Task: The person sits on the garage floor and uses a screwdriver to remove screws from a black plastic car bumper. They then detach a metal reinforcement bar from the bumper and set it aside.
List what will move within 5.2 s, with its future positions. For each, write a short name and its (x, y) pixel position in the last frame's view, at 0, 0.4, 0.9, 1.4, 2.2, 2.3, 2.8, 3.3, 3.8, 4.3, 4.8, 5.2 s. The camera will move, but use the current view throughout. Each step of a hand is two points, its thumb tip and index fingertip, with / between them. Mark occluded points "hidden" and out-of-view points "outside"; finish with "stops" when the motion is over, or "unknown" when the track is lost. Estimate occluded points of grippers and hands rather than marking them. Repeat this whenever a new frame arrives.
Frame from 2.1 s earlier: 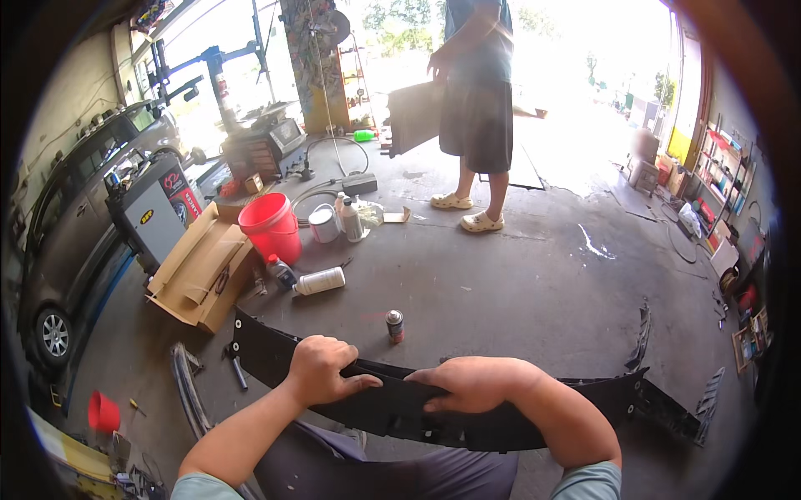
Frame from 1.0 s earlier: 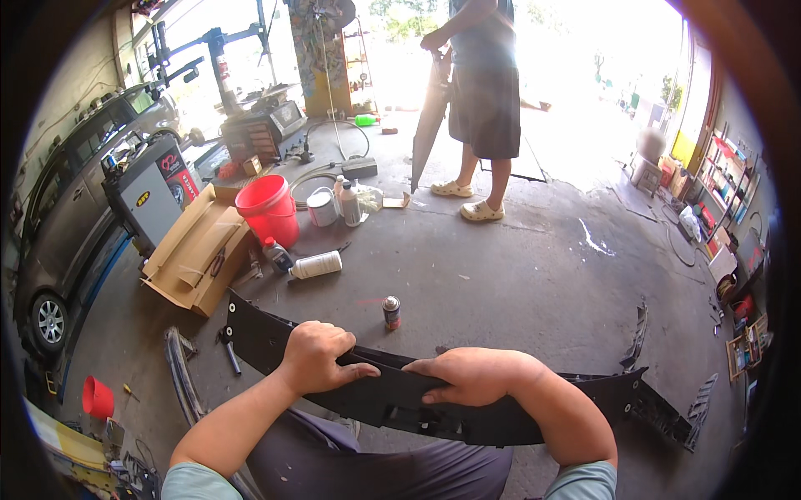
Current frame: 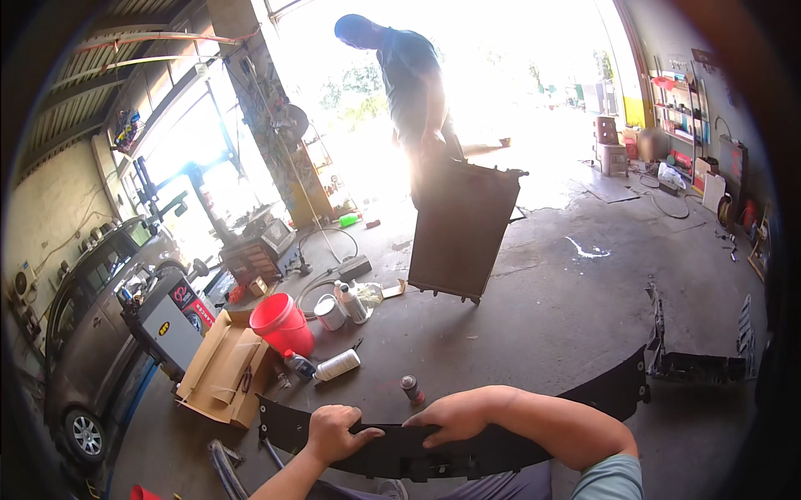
black plastic bumper support frame: (419, 452) (414, 446) (443, 424) (445, 383) (459, 365) (441, 357) (450, 326) (455, 342) (458, 379) (445, 390) stops
left hand: (385, 434)/(351, 426) (386, 424)/(349, 419) (387, 398)/(354, 400) (424, 358)/(404, 348) (425, 338)/(433, 331) (409, 323)/(418, 309) (398, 305)/(406, 297) (423, 311)/(411, 311) (443, 335)/(416, 332) (457, 345)/(427, 336) (461, 347)/(434, 339) (466, 346)/(441, 338)
right hand: (428, 446)/(405, 429) (433, 432)/(440, 402) (480, 384)/(510, 374) (475, 337)/(497, 325) (560, 440)/(567, 433) (576, 483)/(580, 478) outside outside outside outside outside outside

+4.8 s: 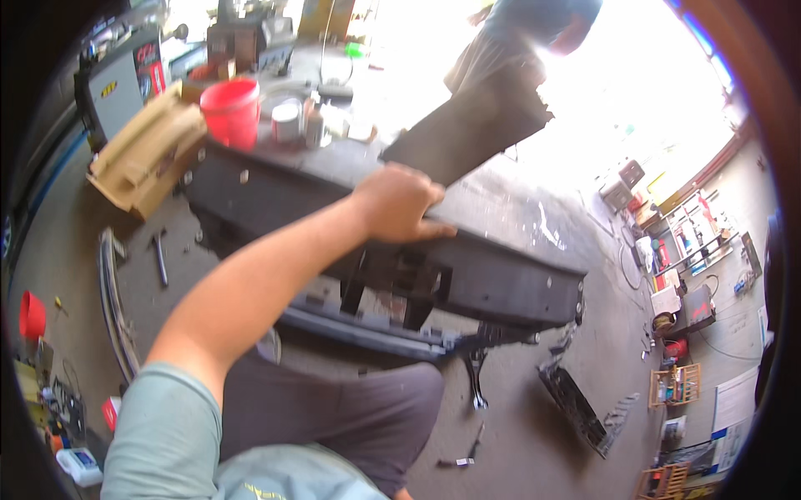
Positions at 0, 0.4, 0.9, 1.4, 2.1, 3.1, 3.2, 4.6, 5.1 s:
black plastic bumper support frame: (400, 265) (402, 268) (397, 263) (364, 211) (340, 157) (399, 202) (406, 202) (407, 238) (409, 227)
left hand: (452, 232)/(423, 203) (457, 234)/(429, 207) (462, 239)/(432, 213) (468, 205)/(453, 208) (525, 123)/(524, 116) (254, 473)/(252, 473) (255, 473)/(253, 473) (406, 179)/(396, 162) (415, 170)/(403, 150)
right hand: (383, 434)/(384, 442) (379, 443)/(381, 451) (386, 454)/(390, 462) (540, 277)/(536, 288) (493, 216)/(491, 196) (479, 185)/(488, 177) (481, 185)/(490, 175) (487, 392)/(486, 388) (480, 398)/(497, 393)

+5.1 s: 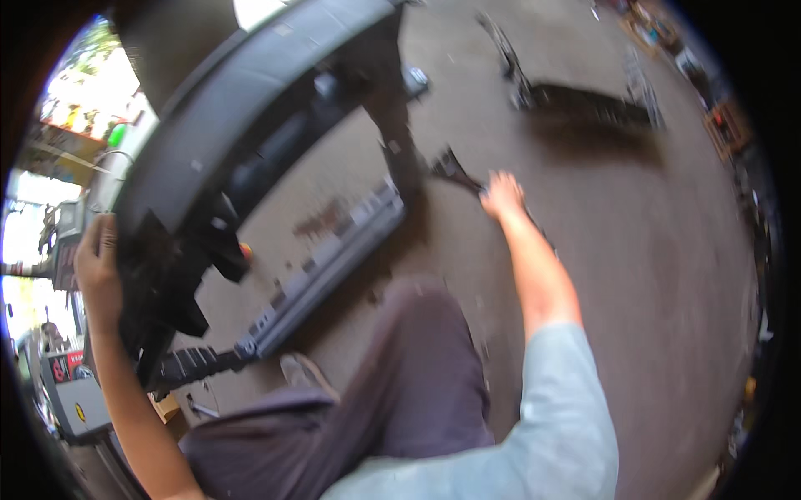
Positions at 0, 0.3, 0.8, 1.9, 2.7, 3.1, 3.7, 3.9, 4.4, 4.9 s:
black plastic bumper support frame: (182, 219) (177, 256) (166, 246) (151, 261) (155, 272) (157, 273) (162, 277) (162, 282) (178, 281) (188, 265)
black Y-shaped metal bracket: (463, 177) (469, 195) (432, 181) (252, 278) (255, 276) (255, 278) (258, 279) (258, 280) (223, 324) (237, 312)
left hand: (105, 220)/(102, 214) (114, 219)/(117, 228) (121, 208)/(111, 204) (188, 334)/(118, 254) (177, 324)/(117, 258) (178, 321)/(119, 258) (180, 314)/(122, 264) (179, 316)/(119, 268) (176, 327)/(122, 275) (164, 327)/(119, 277)
right hand: (483, 194)/(493, 171) (474, 230)/(489, 221) (411, 264)/(424, 236) (271, 318)/(272, 290) (273, 311)/(274, 282) (269, 312)/(272, 283) (269, 309)/(270, 279) (264, 310)/(267, 276) (346, 273)/(350, 254) (535, 261)/(536, 272)

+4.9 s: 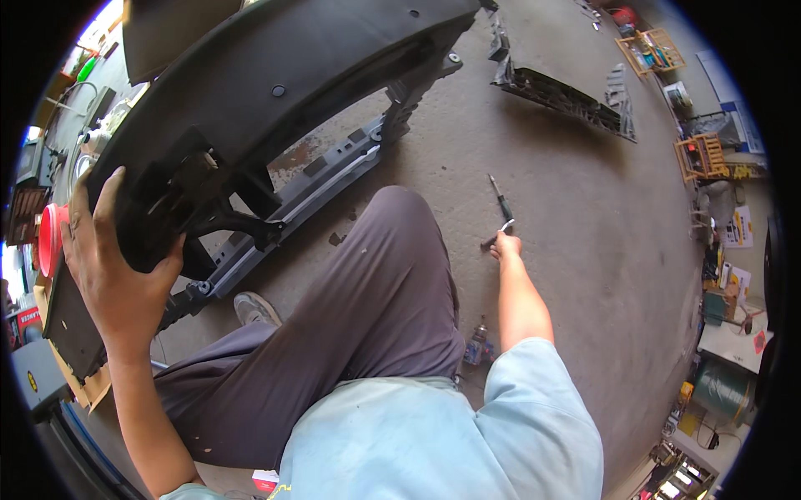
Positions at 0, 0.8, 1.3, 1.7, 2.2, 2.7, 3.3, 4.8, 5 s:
black plastic bumper support frame: (200, 162) (177, 165) (180, 165) (179, 171) (201, 191) (238, 260) (224, 302) (244, 329) (254, 331)
black Y-shaped metal bracket: (235, 222) (239, 213) (239, 216) (235, 222) (232, 249) hidden hidden hidden hidden
green and black screwdriver: (502, 201) (499, 231) (468, 242) (453, 257) (468, 194) outside (216, 142) (230, 212) (230, 209)
small ratchet wrench: (498, 235) (481, 247) (471, 261) hidden hidden hidden hidden hidden hidden
left hand: (152, 234)/(120, 166) (142, 229)/(113, 167) (138, 227)/(114, 168) (154, 238)/(116, 171) (195, 263)/(139, 192) (258, 316)/(200, 279) (263, 332)/(253, 330) (290, 361)/(254, 329) (295, 383)/(273, 351)
right hand: (497, 228)/(496, 238) (488, 235)/(482, 240) (473, 257)/(464, 263) (433, 260)/(448, 267) (463, 242)/(478, 246) outside (132, 153)/(136, 116) (135, 276)/(150, 200) (127, 271)/(152, 192)

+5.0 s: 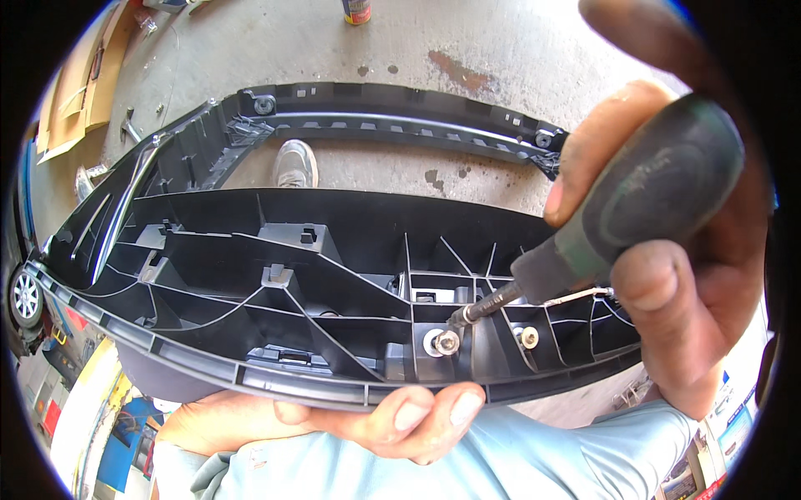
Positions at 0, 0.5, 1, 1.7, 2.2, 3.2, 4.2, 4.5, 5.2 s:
black plastic bumper support frame: (388, 294) (389, 241) (401, 237) (385, 228) (367, 250) (352, 243) (413, 239) (419, 237) (425, 243)
green and black screwdriver: (595, 237) (550, 238) (535, 294) (541, 215) (579, 221) hidden hidden hidden (711, 112)
left hand: (406, 384)/(448, 372) (419, 356)/(432, 345) (419, 329)/(434, 336) (407, 315)/(436, 322) (433, 331)/(451, 334) (442, 336)/(456, 339) (433, 320)/(451, 340) (431, 319)/(450, 338) (427, 329)/(447, 336)
right hand: (595, 314)/(576, 70) (521, 276)/(496, 77) (620, 215)/(549, 88) (509, 173)/outside (560, 162)/outside unknown

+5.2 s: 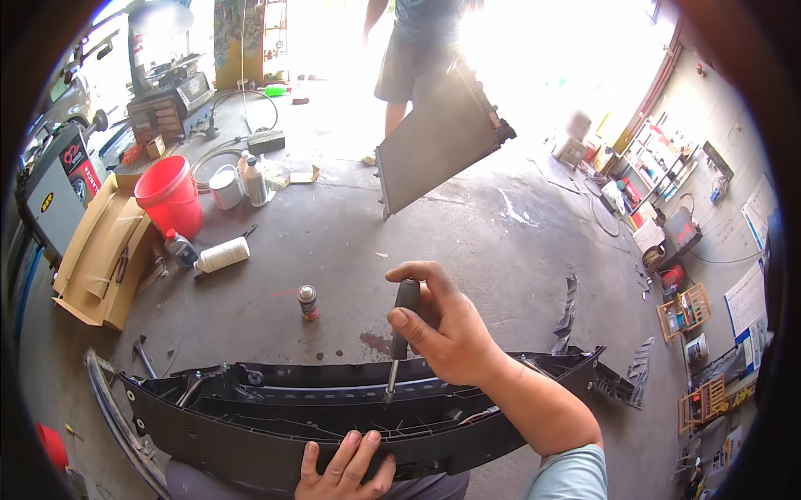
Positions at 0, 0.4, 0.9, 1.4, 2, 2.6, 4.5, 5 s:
black plastic bumper support frame: (363, 422) (354, 440) (356, 458) (355, 456) (355, 453) (354, 456) (342, 417) (346, 420)
green and black screwdriver: (400, 331) (386, 356) (369, 365) (369, 364) (375, 372) (387, 389) (374, 383) (374, 388)
left hand: (379, 470)/(384, 460) (386, 478)/(388, 473) (403, 496)/(394, 484) (409, 495)/(401, 482) (415, 499)/(406, 483) outside/(403, 486) (372, 472)/(389, 455) (379, 463)/(390, 458)
right hand: (388, 316)/(394, 278) (375, 326)/(380, 305) (369, 373)/(377, 339) (366, 393)/(375, 347) (363, 415)/(371, 353) (374, 446)/(372, 369) (363, 381)/(336, 329) (363, 381)/(337, 345)

